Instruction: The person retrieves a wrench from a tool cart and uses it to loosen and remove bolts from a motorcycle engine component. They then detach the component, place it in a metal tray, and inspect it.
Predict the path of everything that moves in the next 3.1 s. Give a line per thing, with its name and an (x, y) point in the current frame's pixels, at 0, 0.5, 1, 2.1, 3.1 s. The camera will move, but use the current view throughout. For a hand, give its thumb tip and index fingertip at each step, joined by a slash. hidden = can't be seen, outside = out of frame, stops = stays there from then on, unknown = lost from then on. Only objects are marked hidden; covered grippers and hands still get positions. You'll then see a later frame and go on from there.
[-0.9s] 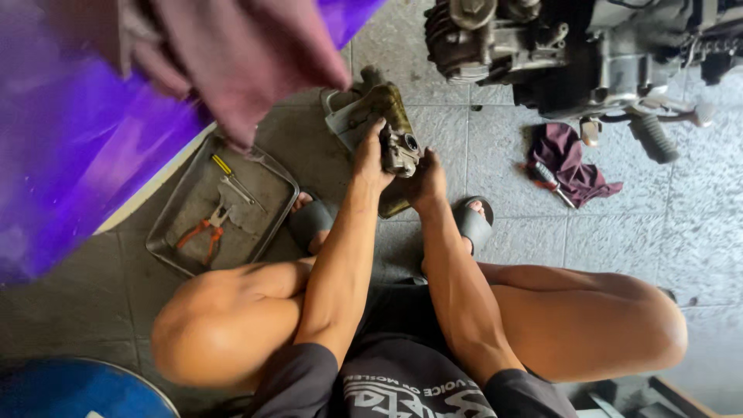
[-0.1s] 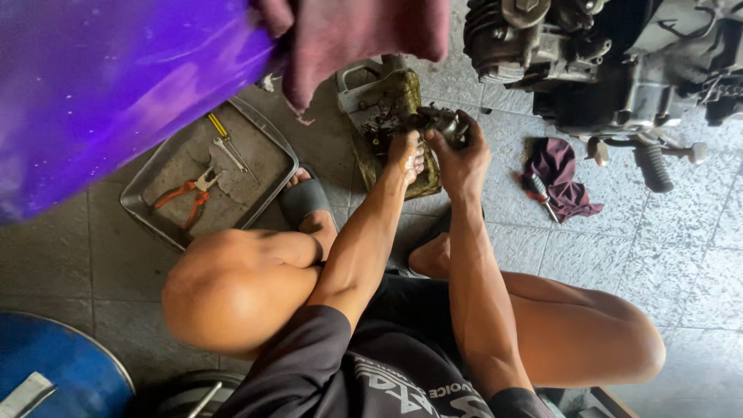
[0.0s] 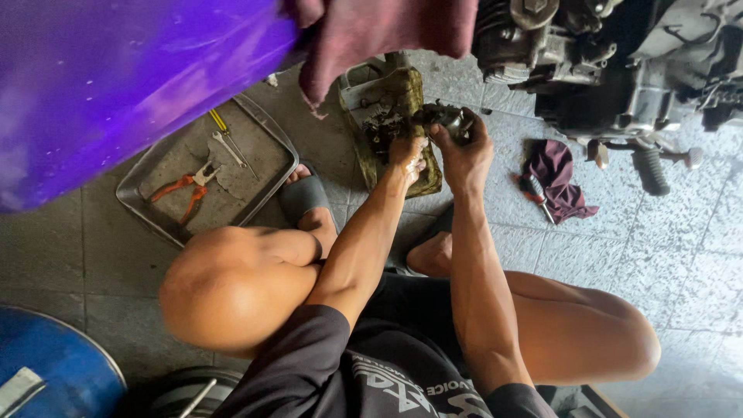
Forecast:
small metal carburetor: (445, 122) (442, 134) (428, 149) (413, 138) (405, 137)
left hand: (431, 122)/(429, 129) (401, 108)/(413, 134) (410, 89)/(429, 116) (427, 141)/(422, 112) (419, 137)/(410, 113)
right hand: (435, 128)/(459, 111) (459, 115)/(447, 120) (442, 121)/(429, 128) (416, 98)/(405, 96) (428, 112)/(412, 91)

